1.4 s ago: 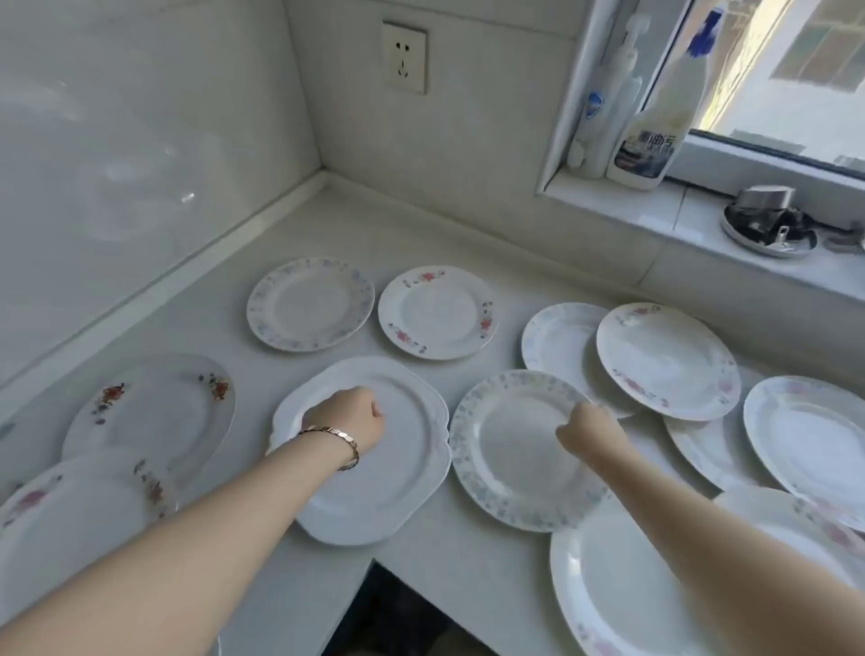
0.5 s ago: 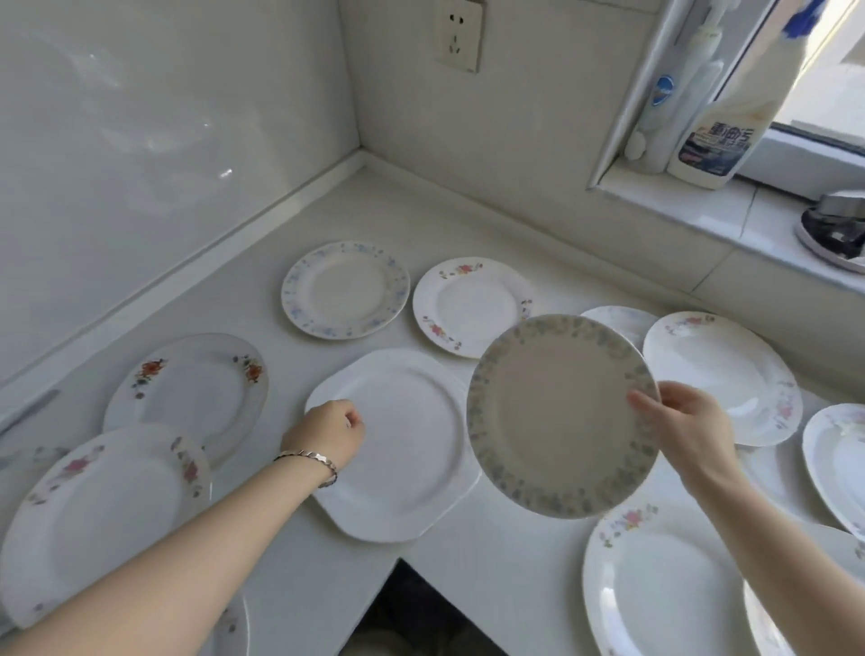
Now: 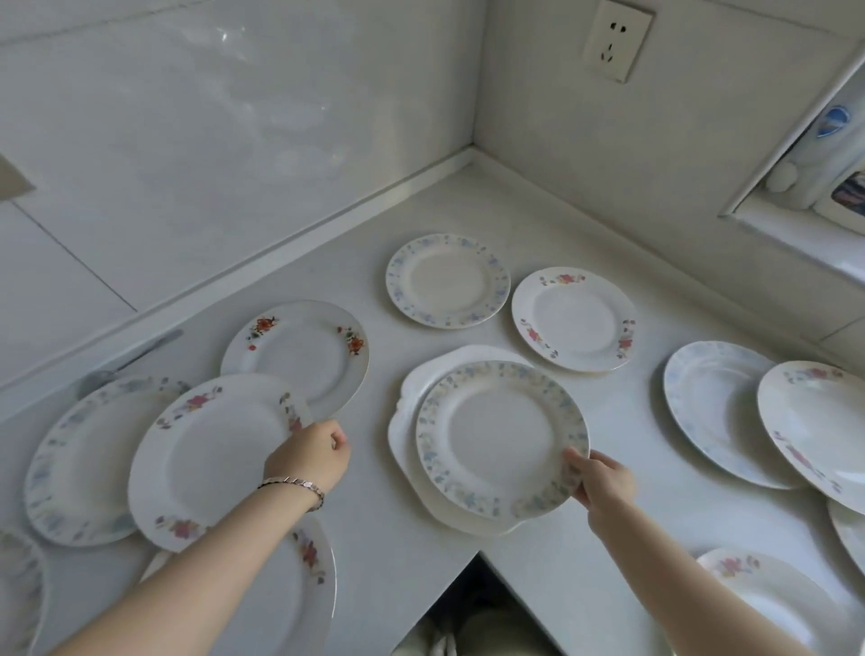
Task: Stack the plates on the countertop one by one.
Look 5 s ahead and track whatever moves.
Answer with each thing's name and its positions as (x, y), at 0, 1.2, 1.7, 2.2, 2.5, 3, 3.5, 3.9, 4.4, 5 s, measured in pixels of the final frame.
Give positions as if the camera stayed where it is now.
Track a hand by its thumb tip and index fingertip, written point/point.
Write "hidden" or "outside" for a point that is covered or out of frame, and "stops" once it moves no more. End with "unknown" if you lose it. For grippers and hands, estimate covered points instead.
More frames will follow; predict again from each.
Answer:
white plate with grey-blue floral rim: (501, 440) (480, 446) (480, 446) hidden hidden hidden hidden hidden hidden hidden
white plate with pink flowers: (574, 319) (575, 320) (572, 352) (493, 437) (489, 439) (482, 442) (482, 442) (482, 442) hidden hidden
white plate with blue floral rim: (447, 280) (447, 280) (447, 280) (447, 280) (447, 280) (447, 280) (452, 276) (458, 276) (490, 424) (496, 441)
left hand: (330, 438)/(342, 447) (404, 383)/(411, 392) (382, 409)/(393, 416) (346, 442)/(359, 453) (348, 442)/(361, 454) (386, 405)/(398, 411) (430, 317)/(438, 316) (424, 321)/(427, 315) (414, 464)/(421, 457) (433, 463)/(423, 482)
right hand: (562, 455)/(562, 454) (597, 359)/(593, 364) (639, 382)/(636, 368) (561, 465)/(556, 450) (557, 461)/(562, 447) (563, 399)/(571, 399) (561, 327)/(556, 336) (582, 351)/(575, 355) (596, 413)/(587, 412) (598, 448)/(591, 442)

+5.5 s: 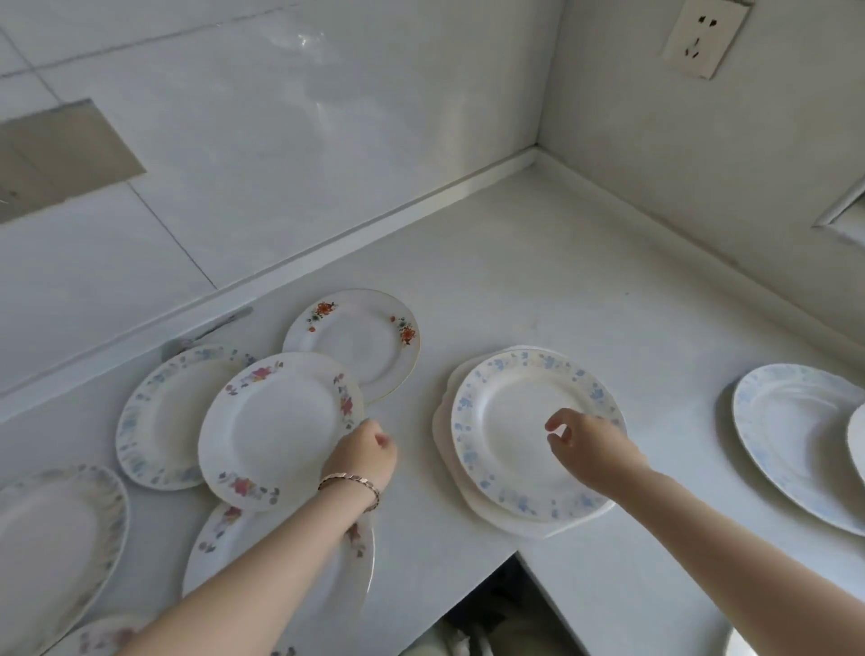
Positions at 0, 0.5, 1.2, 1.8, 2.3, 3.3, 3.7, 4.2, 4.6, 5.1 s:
white plate with pink flowers: (281, 430) (286, 429) (455, 376) (544, 439) (543, 433) (466, 406) (466, 406) (466, 406) hidden hidden
white plate with orange flowers: (353, 341) (353, 341) (353, 341) (353, 341) (353, 341) (353, 348) (433, 360) (562, 438) (544, 437) (539, 426)
left hand: (381, 436)/(381, 446) (238, 490)/(240, 497) (384, 414)/(385, 413) (468, 461)/(466, 465) (464, 427)/(452, 454) (234, 457)/(238, 465) (306, 444)/(312, 452) (376, 444)/(384, 451) (368, 454)/(376, 461) (343, 482)/(352, 491)
right hand: (553, 428)/(543, 422) (432, 419)/(428, 426) (609, 426)/(597, 423) (676, 459)/(662, 454) (660, 460)/(650, 453) (386, 377)/(392, 372) (497, 362)/(494, 352) (637, 461)/(633, 449) (622, 451)/(625, 450) (537, 424)/(533, 403)

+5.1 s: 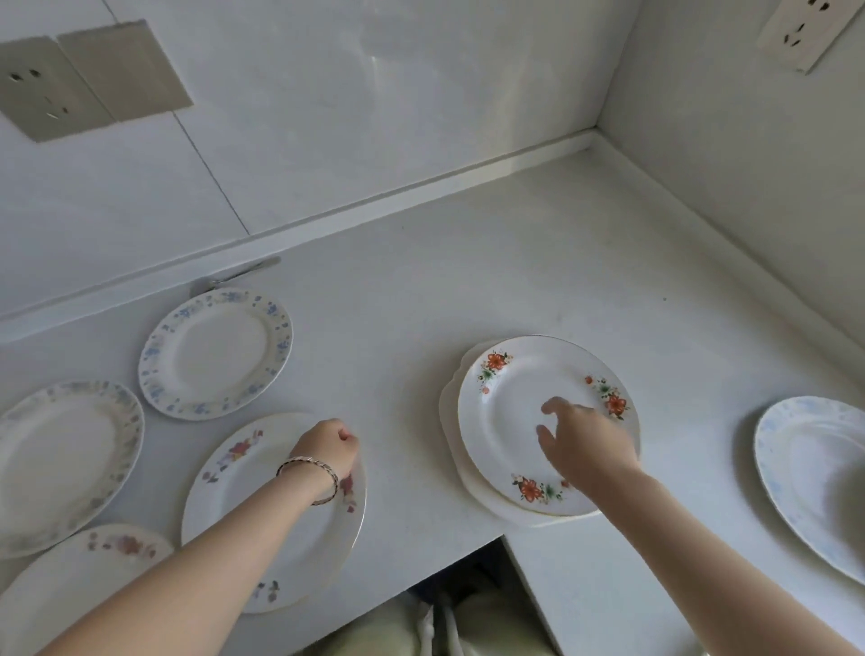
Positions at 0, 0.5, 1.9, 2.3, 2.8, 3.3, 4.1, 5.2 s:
white plate with pink flowers: (273, 511) (282, 509) (550, 423) (537, 425) (539, 425) (552, 406) (552, 406) hidden
white plate with blue floral rim: (215, 353) (215, 353) (215, 353) (215, 353) (215, 353) (215, 353) (258, 357) (551, 422)
left hand: (343, 442)/(350, 451) (178, 494)/(176, 508) (469, 387)/(471, 406) (474, 398)/(454, 411) (462, 387)/(441, 399) (161, 435)/(157, 455) (148, 438)/(135, 466) (376, 401)/(368, 422)
right hand: (543, 415)/(542, 395) (352, 434)/(352, 431) (685, 451)/(673, 437) (669, 439)/(657, 426) (631, 429)/(618, 411) (319, 406)/(321, 400) (301, 376)/(302, 372) (630, 464)/(615, 464)

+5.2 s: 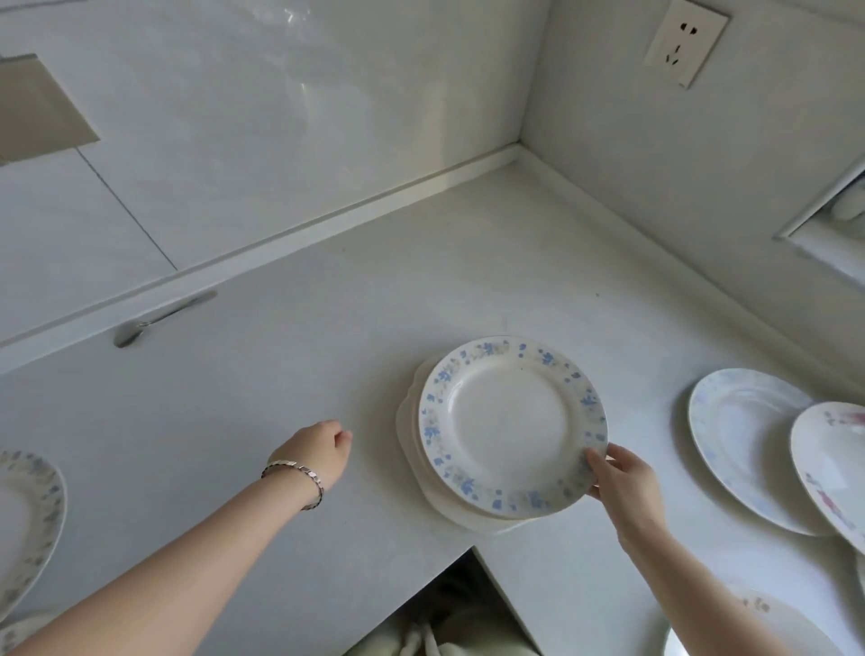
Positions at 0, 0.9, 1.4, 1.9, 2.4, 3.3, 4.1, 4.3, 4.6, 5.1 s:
white plate with blue floral rim: (512, 426) (500, 411) (500, 411) (500, 411) (500, 411) (500, 411) hidden hidden hidden hidden
white plate with grey-blue floral rim: (16, 530) (16, 530) (16, 530) (12, 535) (148, 446) (509, 418) stops
left hand: (335, 427)/(328, 450) (289, 462)/(292, 479) outside outside (49, 533)/(29, 532) (451, 443)/(456, 429) (429, 416)/(407, 457) (314, 468)/(311, 497) (29, 590)/(29, 616) outside
right hand: (588, 457)/(575, 459) (412, 432)/(419, 426) (113, 542)/(137, 531) (109, 543)/(130, 539) (293, 472)/(296, 476) (637, 431)/(626, 421) (593, 415)/(579, 402) (466, 426)/(456, 421) (245, 505)/(246, 501) (46, 640)/(105, 626)

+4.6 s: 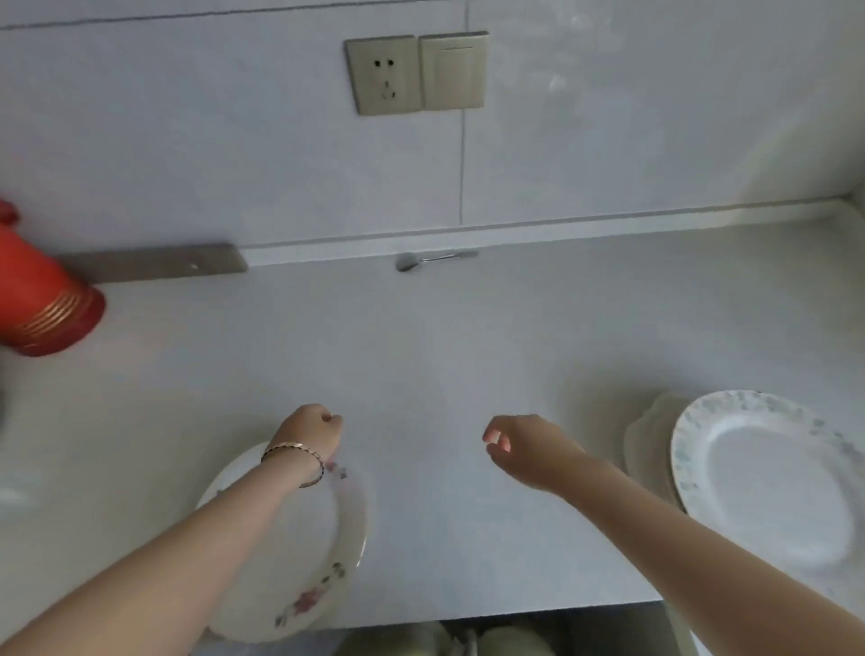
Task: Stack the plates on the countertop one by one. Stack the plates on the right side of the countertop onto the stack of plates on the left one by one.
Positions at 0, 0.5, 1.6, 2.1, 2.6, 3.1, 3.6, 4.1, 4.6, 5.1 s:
white plate with pink flowers: (280, 541) (254, 539) (807, 514) (754, 502) (732, 493) (694, 443) (694, 443) (694, 443) (694, 443) hidden
white plate with pink flowers: outside outside outside outside outside outside outside outside outside (791, 487)
left hand: (327, 421)/(329, 439) (166, 466)/(173, 482) (589, 426)/(594, 443) (647, 396)/(655, 411) (701, 396)/(696, 409) outside outside outside outside (695, 449)/(716, 450)
right hand: (490, 439)/(483, 436) (313, 461)/(342, 473) outside outside outside outside outside outside outside outside

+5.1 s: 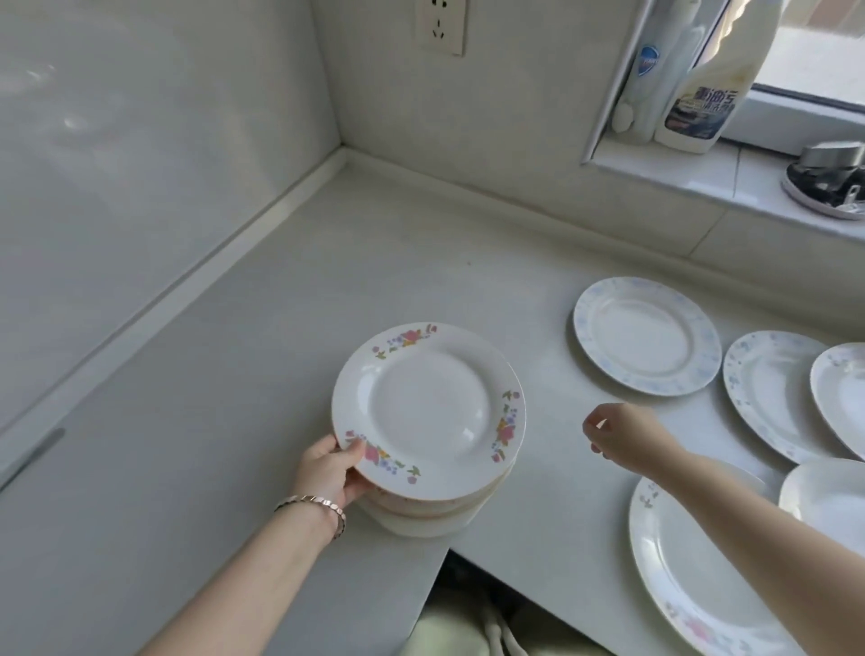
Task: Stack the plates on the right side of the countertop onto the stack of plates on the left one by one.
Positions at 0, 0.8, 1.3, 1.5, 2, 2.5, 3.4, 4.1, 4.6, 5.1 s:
white plate with pale blue rim: (646, 335) (646, 335) (650, 332) (652, 329) (545, 328) (446, 423) (404, 413) stops
white plate with pink flowers: (831, 514) (831, 514) (831, 514) (831, 514) (831, 514) (831, 514) (831, 514) (837, 560) (848, 521) (572, 400)
left hand: (364, 445)/(370, 438) (353, 429)/(332, 454) (430, 338)/(431, 344) (424, 347)/(424, 357) (342, 396)/(349, 405) (293, 437)/(306, 443) (584, 414)/(583, 423) (754, 490)/(756, 501) (702, 466)/(709, 479) (414, 407)/(423, 414)
right hand: (590, 425)/(585, 438) (595, 452)/(589, 460) (652, 376)/(649, 384) (649, 377)/(652, 383) (606, 375)/(598, 363) (521, 437)/(510, 429) (703, 496)/(689, 499) outside outside (675, 410)/(677, 402)

